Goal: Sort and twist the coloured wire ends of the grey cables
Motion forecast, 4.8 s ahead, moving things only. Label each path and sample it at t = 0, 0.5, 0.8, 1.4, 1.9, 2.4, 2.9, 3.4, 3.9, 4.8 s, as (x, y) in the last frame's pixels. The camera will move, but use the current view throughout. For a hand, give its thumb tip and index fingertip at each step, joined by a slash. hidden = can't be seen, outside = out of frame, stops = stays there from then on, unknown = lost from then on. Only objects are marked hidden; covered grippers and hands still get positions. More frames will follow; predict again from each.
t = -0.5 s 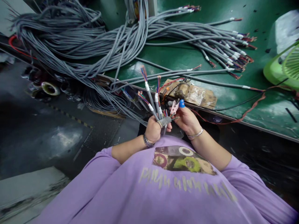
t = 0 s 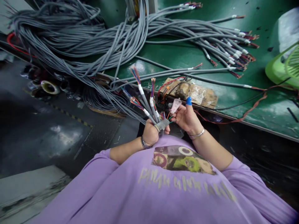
bunch of grey cables: (151, 113) (156, 110) (157, 110) (156, 114) (157, 115) (157, 114) (151, 113) (156, 110) (150, 112) (157, 111)
left hand: (168, 120)/(167, 126) (172, 115)/(170, 119) (173, 117)/(169, 119) (172, 124)/(167, 127) (170, 124)/(168, 130) (170, 124)/(168, 129) (167, 119)/(167, 127) (170, 118)/(170, 124) (167, 118)/(166, 126) (174, 118)/(166, 120)
right hand: (189, 95)/(172, 107) (183, 95)/(170, 106) (183, 97)/(170, 106) (170, 120)/(171, 121) (170, 121)/(171, 121) (169, 120)/(169, 120) (179, 104)/(174, 112) (183, 95)/(172, 104) (189, 95)/(173, 107) (182, 95)/(174, 104)

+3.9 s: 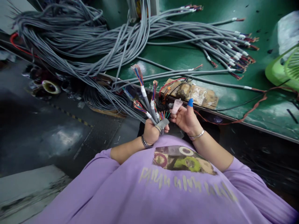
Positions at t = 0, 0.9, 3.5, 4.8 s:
bunch of grey cables: (151, 113) (158, 111) (180, 52) (173, 69)
left hand: (168, 118)/(167, 126) (175, 118)/(167, 120) unknown
right hand: (190, 96)/(174, 107) (183, 95)/(174, 104) (180, 45)/(181, 52) (198, 57)/(199, 60)

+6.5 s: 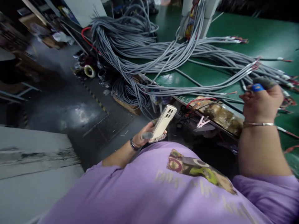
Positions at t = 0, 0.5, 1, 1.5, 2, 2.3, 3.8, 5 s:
smartphone: (163, 123) (246, 143) (276, 172) (246, 159) (238, 158) (232, 156) (231, 149) (231, 150)
left hand: (154, 135)/(162, 121) (224, 170)/(225, 134) (245, 184)/(246, 149) (240, 142)/(255, 160) (231, 139)/(245, 158) (226, 141)/(240, 155) unknown

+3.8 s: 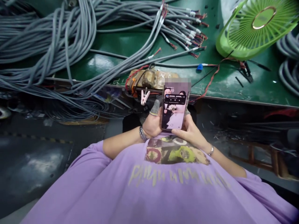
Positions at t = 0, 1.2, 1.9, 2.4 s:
smartphone: (175, 107) (176, 108) (181, 109) (186, 110)
right hand: (172, 129)/(174, 113) (176, 124)/(176, 115) (181, 120)/(180, 110) (186, 126)/(185, 113)

